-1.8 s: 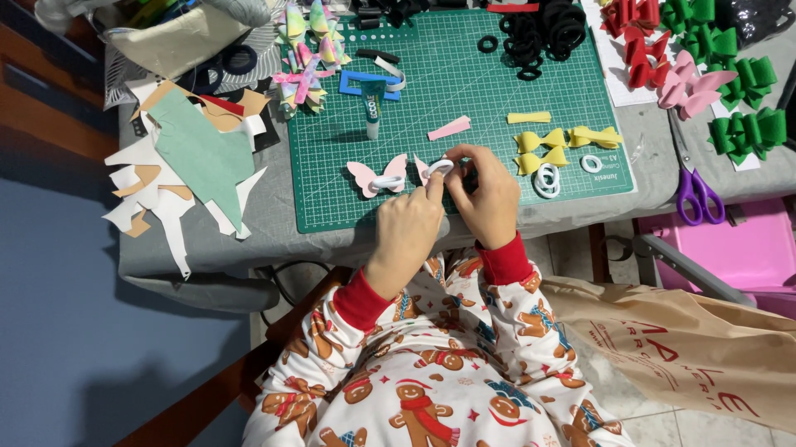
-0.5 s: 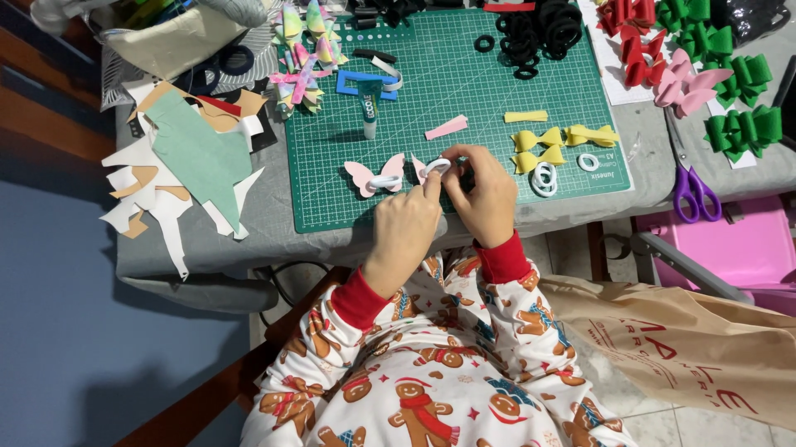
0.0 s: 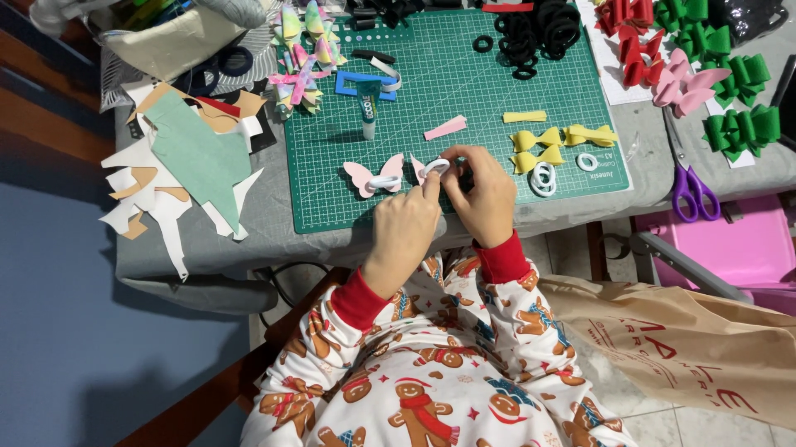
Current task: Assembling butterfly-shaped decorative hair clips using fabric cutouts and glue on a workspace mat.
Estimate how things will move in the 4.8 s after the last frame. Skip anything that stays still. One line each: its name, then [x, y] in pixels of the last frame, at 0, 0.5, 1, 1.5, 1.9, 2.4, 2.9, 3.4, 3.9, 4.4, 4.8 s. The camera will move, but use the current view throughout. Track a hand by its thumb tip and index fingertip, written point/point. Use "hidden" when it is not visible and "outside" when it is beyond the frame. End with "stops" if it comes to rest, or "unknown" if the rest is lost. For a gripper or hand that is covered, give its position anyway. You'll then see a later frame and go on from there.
right hand: [448, 168]/[449, 155] [477, 134]/[470, 113] [442, 133]/[452, 121] [452, 129]/[462, 118] [465, 147]/[463, 135] [441, 168]/[457, 126] [443, 168]/[453, 127] [441, 170]/[449, 129] stops

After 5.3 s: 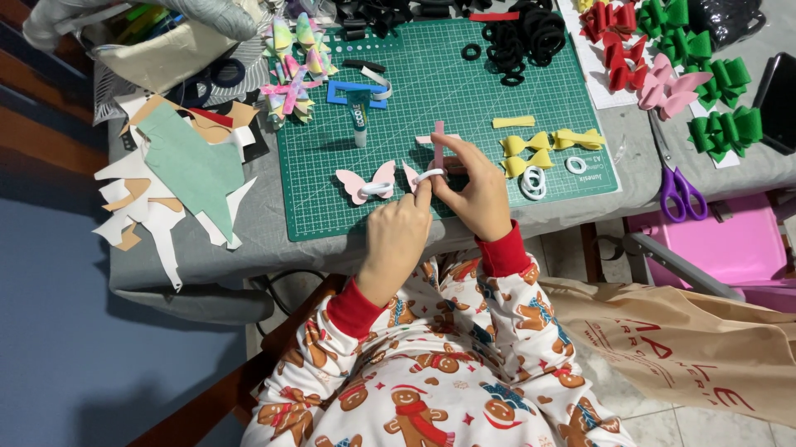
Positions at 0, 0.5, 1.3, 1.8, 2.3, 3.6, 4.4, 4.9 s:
pink fabric strip: [439, 142] [440, 141] [439, 144] [474, 139] [395, 203] [360, 155] [421, 214] [424, 217]
teal glue tube: [358, 110] [358, 110] [358, 110] [358, 110] [358, 110] [464, 95] [502, 165] [498, 194]
left hand: [423, 201]/[422, 175] [418, 201]/[422, 176] [419, 216]/[421, 181] [420, 223]/[425, 199] [400, 214]/[403, 199] [355, 138]/[353, 116] [410, 199]/[412, 190] [413, 204]/[415, 194]
right hand: [431, 175]/[434, 135] [434, 176]/[437, 132] [433, 179]/[437, 134] [461, 173]/[473, 132] [419, 215]/[415, 208] [501, 82]/[482, 71] [535, 161]/[521, 145] [517, 202]/[522, 190]

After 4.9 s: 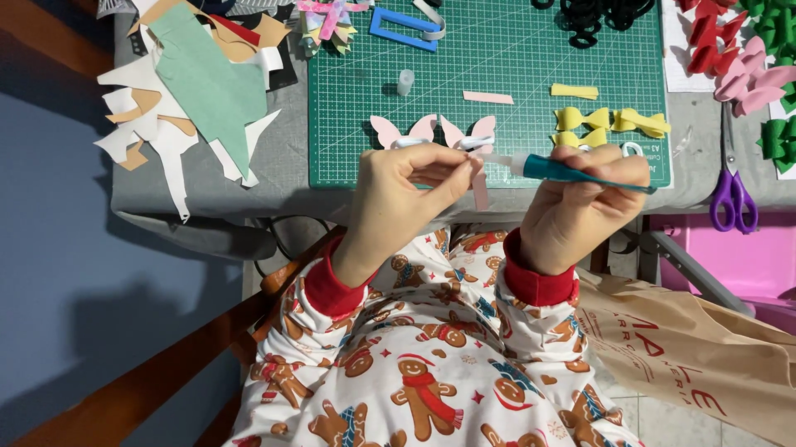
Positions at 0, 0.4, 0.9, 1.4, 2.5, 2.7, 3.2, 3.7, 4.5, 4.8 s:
pink fabric strip: [479, 185] [480, 188] [480, 190] [477, 190] [394, 174] [400, 168] [422, 158] [467, 161] [490, 142] [516, 139]
teal glue tube: [566, 173] [563, 174] [563, 176] [565, 175] [432, 57] [421, 61] stops
pink butterfly cutout with white hair tie: [404, 135] [404, 135] [404, 135] [404, 135] [404, 135] [404, 135] [404, 135] [413, 144] [455, 166] [469, 174]
left hand: [471, 168]/[473, 156] [471, 169]/[472, 158] [469, 171]/[472, 162] [469, 171]/[469, 162] [387, 165]/[382, 162] [392, 158]/[386, 155] [411, 153]/[409, 146] [438, 162]/[433, 119] [447, 183]/[439, 156] [466, 201]/[463, 165]
right hand: [593, 186]/[596, 172] [587, 186]/[593, 172] [585, 191]/[595, 173] [588, 190]/[600, 172] [438, 55]/[448, 32] [419, 58]/[426, 39] [480, 93]/[491, 79] [476, 165]/[480, 160] [477, 173]/[496, 134] [500, 171]/[517, 134]

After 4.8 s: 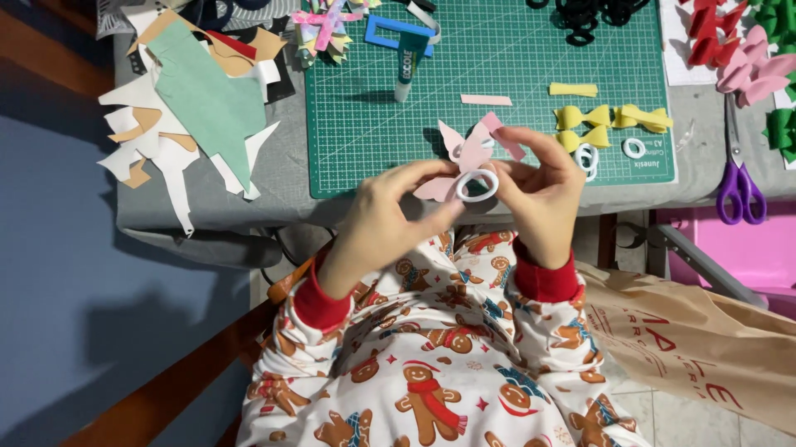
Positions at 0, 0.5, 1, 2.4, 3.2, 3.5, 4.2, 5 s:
pink fabric strip: [504, 137] [550, 161] [526, 183] [520, 188] [512, 178] [511, 182] [509, 180] [504, 193]
pink butterfly cutout with white hair tie: [460, 174] [473, 169] [480, 169] [486, 167] [479, 167] [475, 169] [474, 176] [483, 199]
left hand: [455, 202]/[451, 166] [451, 186]/[457, 168] [461, 184]/[466, 168] [475, 184]/[477, 169] [475, 179]/[472, 162] [476, 183]/[470, 165] [470, 185]/[471, 168] [474, 210]/[481, 185]
right hand: [489, 170]/[505, 132] [555, 163]/[568, 158] [500, 183]/[529, 167] [491, 182]/[526, 171] [488, 182]/[515, 163] [486, 183]/[510, 166] [492, 185]/[509, 166] [498, 205]/[503, 186]

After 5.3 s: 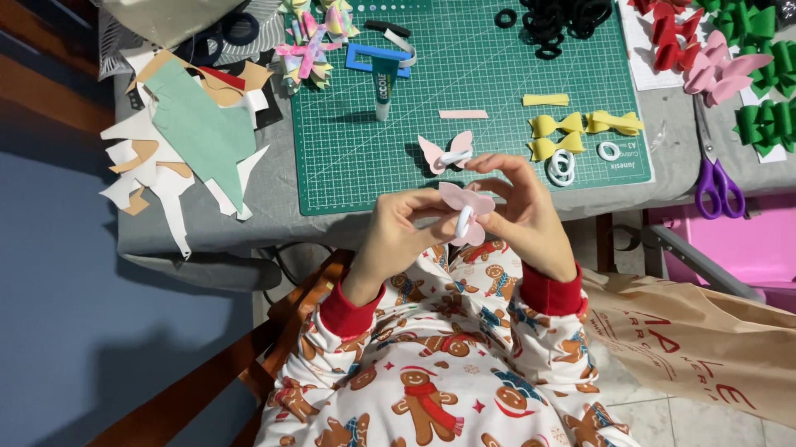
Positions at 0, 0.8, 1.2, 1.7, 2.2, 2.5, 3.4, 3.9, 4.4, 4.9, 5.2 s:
pink butterfly cutout with white hair tie: [465, 212] [451, 208] [446, 196] [425, 179] [420, 161] stops
left hand: [458, 224]/[463, 200] [452, 217]/[454, 194] [447, 203]/[445, 186] [424, 183]/[423, 166] [422, 165]/[420, 150] stops
right hand: [475, 217]/[484, 170] [472, 209]/[471, 199] [461, 201]/[460, 190] [439, 183]/[439, 173] [434, 165]/[436, 160] stops

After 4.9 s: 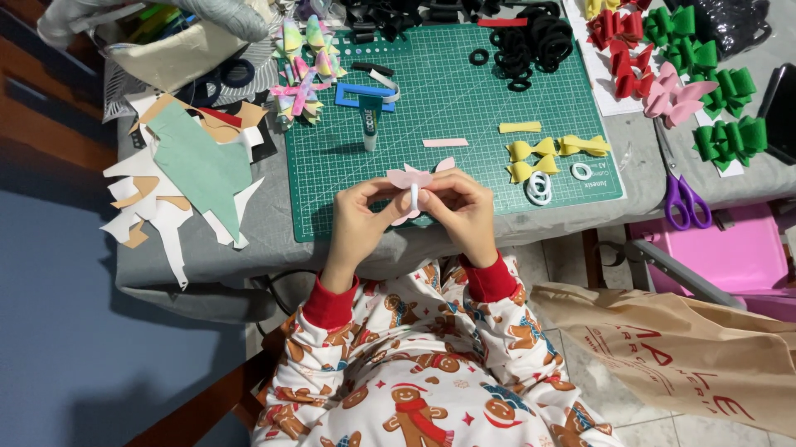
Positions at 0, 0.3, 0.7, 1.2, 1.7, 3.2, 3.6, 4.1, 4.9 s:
pink butterfly cutout with white hair tie: [409, 192] [409, 193] [409, 193] [408, 194] [408, 193] [409, 193] [412, 190] [423, 196] [430, 210]
left hand: [410, 196]/[409, 180] [409, 196]/[407, 180] [409, 196]/[408, 180] [409, 197]/[407, 180] [409, 196]/[408, 180] [410, 199]/[407, 182] [412, 196]/[410, 182] [422, 203]/[420, 188] [429, 216]/[425, 202]
right hand: [422, 194]/[422, 185] [422, 195]/[422, 186] [422, 194]/[422, 186] [422, 195]/[422, 186] [422, 195]/[421, 186] [423, 197]/[424, 188] [426, 193]/[425, 187] [439, 201]/[441, 194] [443, 216]/[446, 205]

